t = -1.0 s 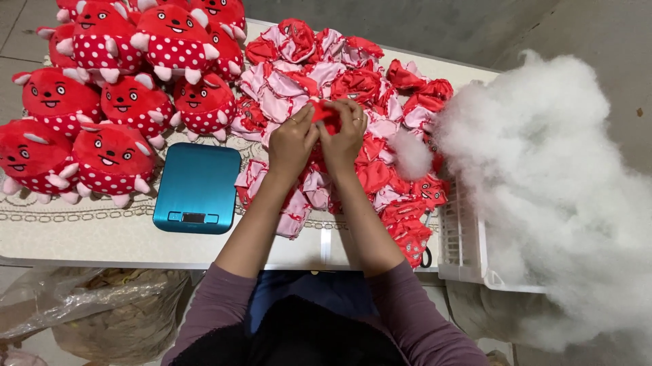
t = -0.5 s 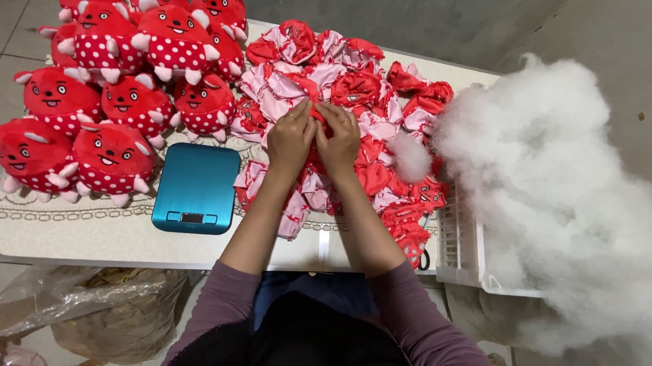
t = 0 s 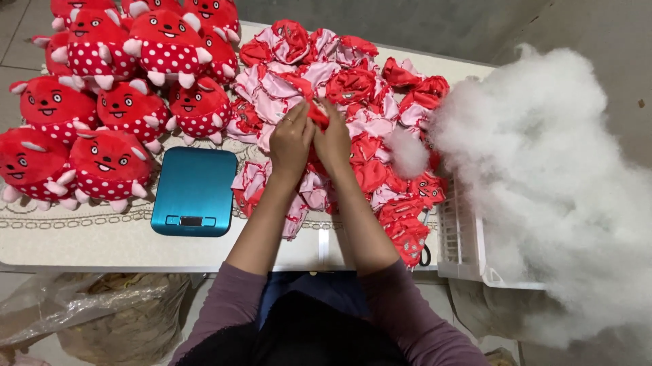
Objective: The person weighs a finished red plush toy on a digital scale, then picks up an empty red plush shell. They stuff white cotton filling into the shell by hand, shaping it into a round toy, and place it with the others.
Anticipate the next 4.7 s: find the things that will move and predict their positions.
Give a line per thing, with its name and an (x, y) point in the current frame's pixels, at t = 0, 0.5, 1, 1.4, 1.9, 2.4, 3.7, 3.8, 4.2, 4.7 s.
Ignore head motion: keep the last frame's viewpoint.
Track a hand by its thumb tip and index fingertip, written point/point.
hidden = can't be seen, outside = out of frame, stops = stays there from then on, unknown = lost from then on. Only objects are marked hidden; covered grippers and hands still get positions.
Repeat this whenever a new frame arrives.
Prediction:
red polka-dot plush shell: (317, 112) (311, 104) (308, 107) (308, 107) (317, 115) (295, 125) (318, 130) (318, 140) (316, 145) (323, 143)
left hand: (308, 120)/(309, 106) (307, 116)/(301, 80) (307, 120)/(300, 78) (303, 106)/(302, 102) (319, 119)/(323, 116) (294, 119)/(289, 111) (306, 127)/(322, 100) (306, 135)/(319, 108) (310, 156)/(313, 123) (313, 160)/(313, 124)
right hand: (308, 122)/(317, 97) (314, 113)/(317, 97) (308, 115)/(315, 117) (309, 112)/(314, 111) (320, 113)/(321, 112) (302, 130)/(302, 134) (330, 124)/(321, 103) (327, 130)/(318, 110) (319, 157)/(316, 123) (351, 149)/(364, 115)

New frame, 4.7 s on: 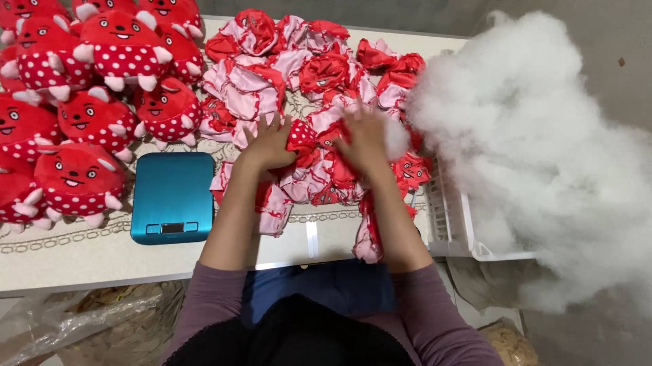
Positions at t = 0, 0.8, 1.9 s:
red polka-dot plush shell: (298, 137) (278, 142) hidden
small ball of white cotton filling: (393, 137) (346, 143) (363, 124)
left hand: (292, 157)/(288, 119) (337, 152)/(338, 123) (286, 115)/(290, 108)
right hand: (328, 141)/(337, 104) (345, 134)/(345, 134) (373, 127)/(373, 110)

